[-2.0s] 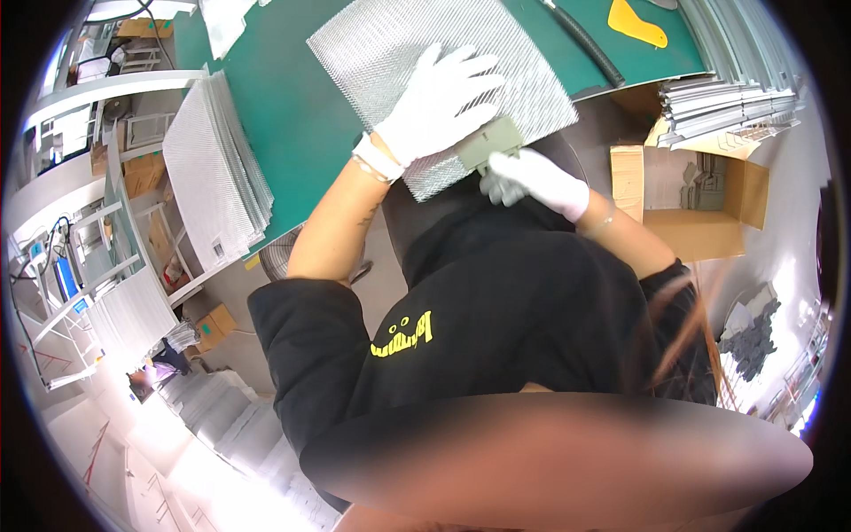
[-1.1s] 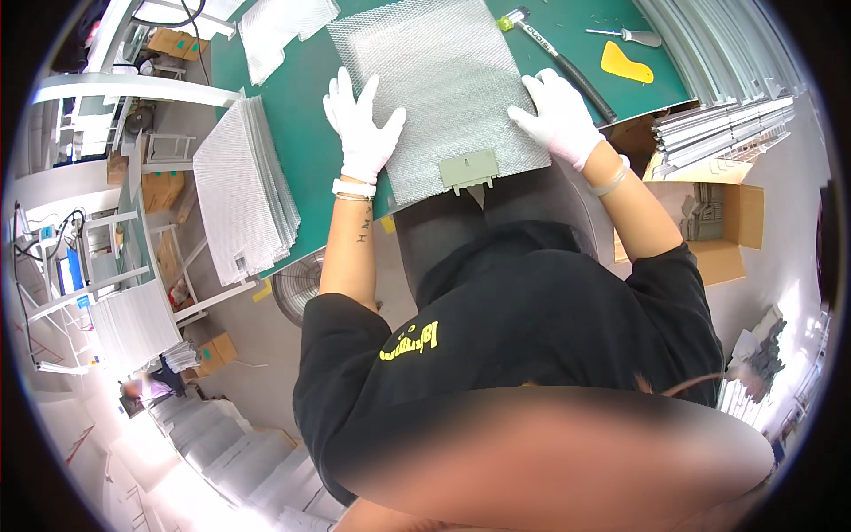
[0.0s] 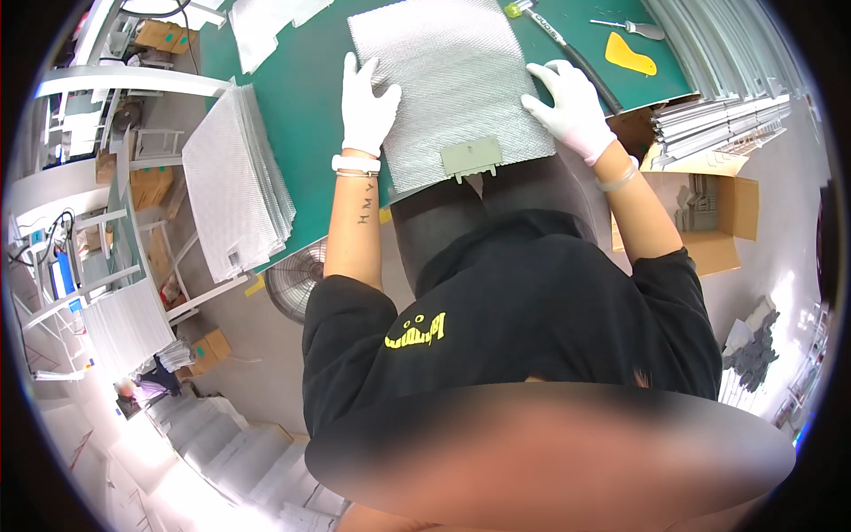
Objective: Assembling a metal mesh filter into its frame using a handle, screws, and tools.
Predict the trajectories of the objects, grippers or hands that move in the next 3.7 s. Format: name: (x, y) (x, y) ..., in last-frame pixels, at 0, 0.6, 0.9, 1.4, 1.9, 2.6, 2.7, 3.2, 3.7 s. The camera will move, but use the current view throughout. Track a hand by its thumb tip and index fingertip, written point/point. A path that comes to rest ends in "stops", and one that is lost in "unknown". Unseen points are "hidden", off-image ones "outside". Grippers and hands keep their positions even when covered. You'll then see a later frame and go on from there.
silver mesh filter panel: (449, 88) (414, 69) (415, 63) (415, 63) (415, 63) (415, 63) (413, 85) (419, 46) (408, 42)
gray-green plastic handle: (471, 157) (431, 129) (431, 129) (431, 129) (431, 129) (431, 129) (419, 159) (426, 101) (419, 92)
folding aluminum frame strip: hidden hidden hidden (647, 168) (483, 236) (546, 187) (540, 189) (551, 193) (555, 204)
left hand: (398, 88)/(376, 58) (371, 83)/(332, 56) (524, 202)/(531, 184) (556, 174)/(563, 151) (277, 271)/(304, 245) (442, 217)/(406, 188) (466, 193)/(471, 172) (490, 74)/(505, 69) (512, 74)/(509, 66)
right hand: (531, 99)/(536, 70) (663, 150)/(660, 155) (676, 157)/(673, 159) (548, 215)/(518, 220) (737, 141)/(725, 127) (502, 55)/(490, 64) (496, 86)/(485, 96) (532, 117)/(523, 87) (535, 122)/(526, 93)

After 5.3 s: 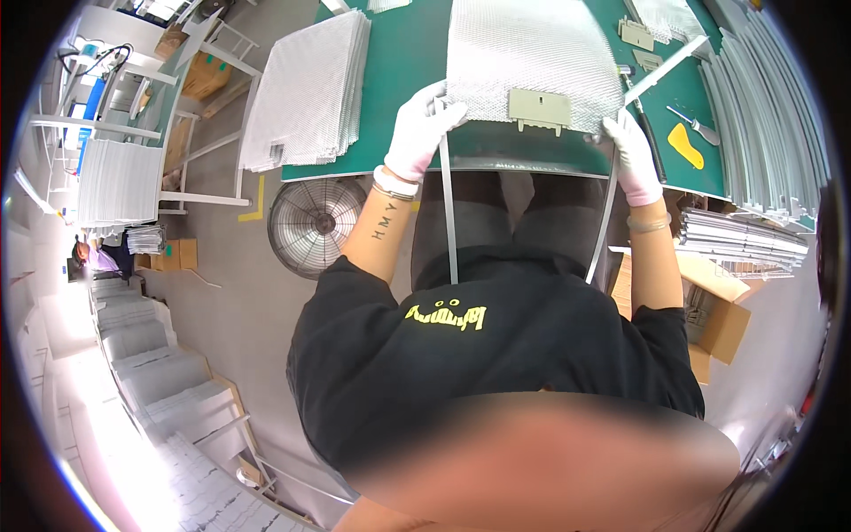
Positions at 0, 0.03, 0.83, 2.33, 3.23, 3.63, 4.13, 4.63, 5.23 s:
silver mesh filter panel: (532, 56) (534, 55) outside (512, 38) (527, 218) (533, 123) (525, 166) (537, 203) (532, 110)
gray-green plastic handle: (539, 108) (540, 107) (474, 65) (515, 108) (513, 122) (513, 76) (500, 95) (511, 113) (510, 59)
folding aluminum frame strip: (604, 226) (605, 225) (513, 191) (514, 122) (514, 119) (512, 81) (499, 100) (512, 111) (510, 75)
left hand: (461, 110)/(456, 78) (461, 110)/(449, 76) (323, 104)/(317, 75) (428, 64)/(424, 42) (436, 154)/(459, 141) (388, 202)/(408, 192) (447, 203)/(469, 199) (466, 170)/(486, 148) (427, 173)/(430, 149)
right hand: (602, 117)/(596, 112) (606, 116)/(598, 109) (601, 50)/(602, 35) (605, 54)/(600, 44) (646, 305)/(653, 281) (678, 200)/(677, 196) (674, 259)/(666, 225) (604, 258)/(598, 226) (671, 156)/(661, 117)

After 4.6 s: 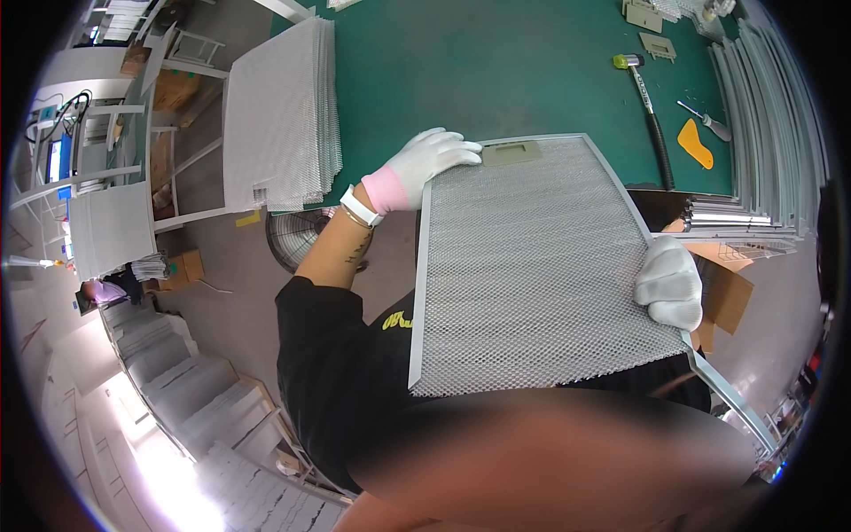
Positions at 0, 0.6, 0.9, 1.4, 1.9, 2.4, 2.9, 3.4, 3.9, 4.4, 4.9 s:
silver mesh filter panel: (539, 259) (539, 229) (524, 72) (515, 74) (519, 79) (521, 93) (495, 77) (482, 77) (484, 73) (569, 121) (456, 55)
gray-green plastic handle: (512, 153) (517, 154) (511, 144) (513, 155) (515, 164) (508, 176) (495, 169) (488, 168) (496, 169) (421, 105) (354, 59)
folding aluminum frame strip: (512, 140) (515, 150) (511, 148) (514, 164) (517, 173) (507, 185) (496, 178) (488, 177) (497, 178) (299, 71) (332, 56)
yellow-tipped mallet with black grip: (652, 116) (652, 116) (652, 116) (652, 116) (652, 116) (652, 116) (652, 116) (652, 116) (652, 116) (656, 112) (809, 164)
left hand: (462, 187)/(483, 164) (424, 274)/(424, 248) (367, 63)/(350, 49) (351, 55)/(339, 57) (349, 66)/(336, 57) (366, 49)/(331, 19) (343, 20)/(290, 20) (329, 41)/(300, 23) (337, 31)/(315, 3) (606, 91)/(666, 66) (639, 83)/(635, 4)
right hand: (597, 343)/(598, 297) (686, 251)/(685, 195) (585, 105)/(617, 73) unknown

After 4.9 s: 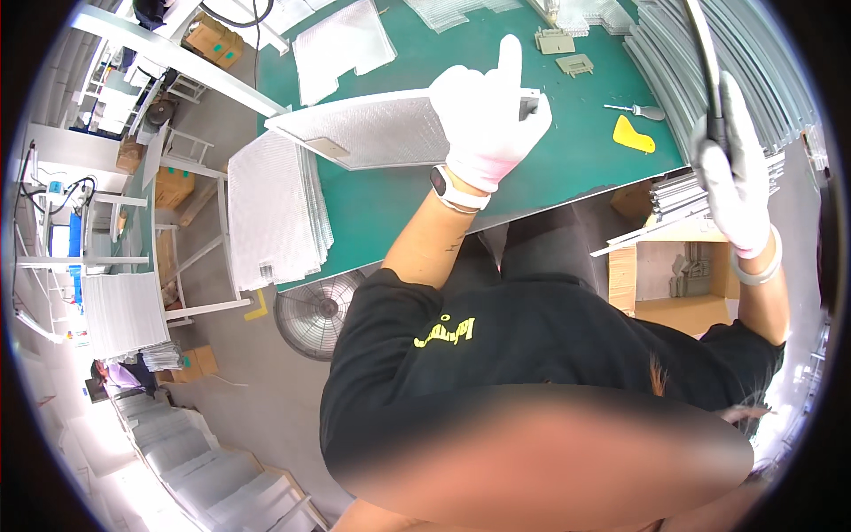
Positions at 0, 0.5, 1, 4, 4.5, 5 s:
silver mesh filter panel: (396, 129) (400, 134) (398, 128) (395, 111) (399, 109) (389, 126)
gray-green plastic handle: (326, 148) (329, 151) (327, 149) (334, 118) (336, 115) (336, 110)
folding aluminum frame strip: (310, 148) (312, 153) (311, 150) (319, 117) stops
yellow-tipped mallet with black grip: (709, 73) (600, 140) (610, 118) (584, 132) stops
power screwdriver with screw feeder: hidden hidden hidden hidden (436, 14) (399, 13)
left hand: (540, 100)/(507, 40) (549, 113)/(518, 55) (543, 98)/(514, 85) (541, 95)/(528, 83) (550, 92)/(539, 76) (548, 92)/(536, 78)
right hand: (692, 147)/(690, 79) (615, 166)/(603, 132) (673, 157)/(649, 116) unknown

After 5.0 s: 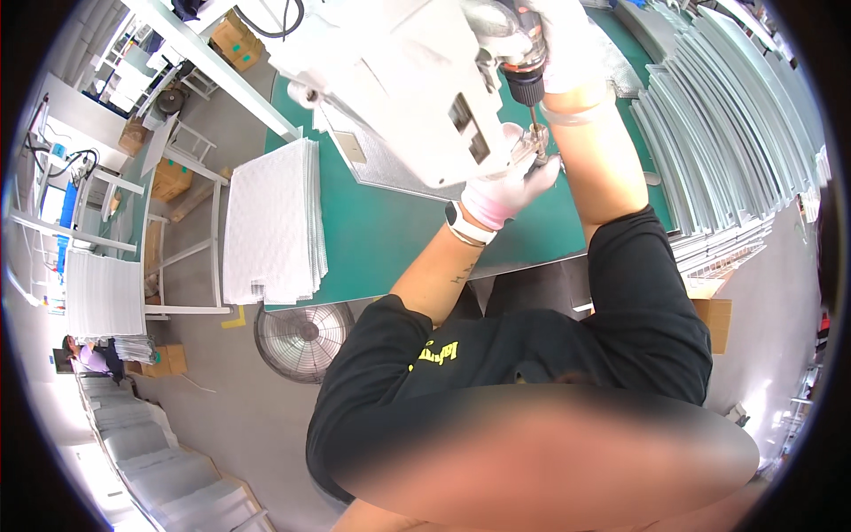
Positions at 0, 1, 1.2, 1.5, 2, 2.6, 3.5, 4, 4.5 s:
silver mesh filter panel: (399, 170) (401, 211) (437, 260) (436, 262) (513, 301) (538, 316) (547, 319) (531, 311) (461, 248)
gray-green plastic handle: (350, 146) (383, 201) (388, 208) (396, 211) (500, 260) hidden hidden (533, 287) (457, 173)
folding aluminum frame strip: (339, 150) (357, 185) (378, 198) (379, 205) (507, 241) (529, 288) (549, 299) (531, 271) (463, 157)
power screwdriver with screw feeder: (439, 80) (512, 73) (501, 94) (485, 125) (504, 137) (487, 196) (523, 180) (510, 159) hidden
left hand: (553, 156)/(544, 141) (506, 265)/(490, 261) (440, 351)/(436, 343) (425, 269)/(400, 227) (483, 255)/(492, 230) (507, 295)/(492, 284) (532, 305)/(537, 273) (517, 281)/(510, 261) (450, 158)/(437, 138)

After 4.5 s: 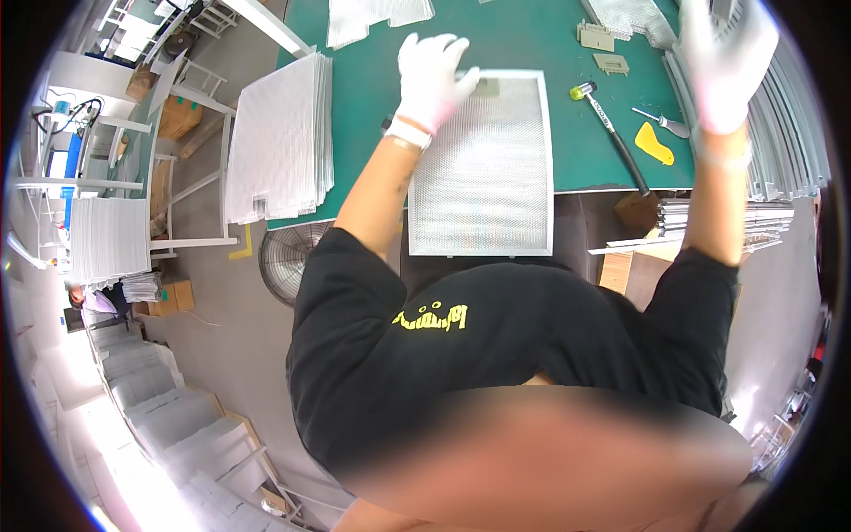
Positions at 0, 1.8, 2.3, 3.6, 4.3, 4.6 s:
silver mesh filter panel: (481, 166) (486, 171) (549, 187) hidden hidden hidden
gray-green plastic handle: (484, 88) (482, 93) (630, 164) hidden hidden hidden
folding aluminum frame strip: (492, 73) (470, 81) (640, 144) hidden hidden hidden
yellow-tipped mallet with black grip: (613, 133) (494, 80) (594, 98) stops
left hand: (478, 72)/(466, 51) (421, 242)/(435, 237) (429, 226)/(437, 215) (266, 178)/(236, 169) (313, 183)/(275, 161) (289, 158)/(271, 149)
right hand: (685, 20)/(698, 5) (511, 109)/(492, 79) (661, 179)/(654, 156) unknown

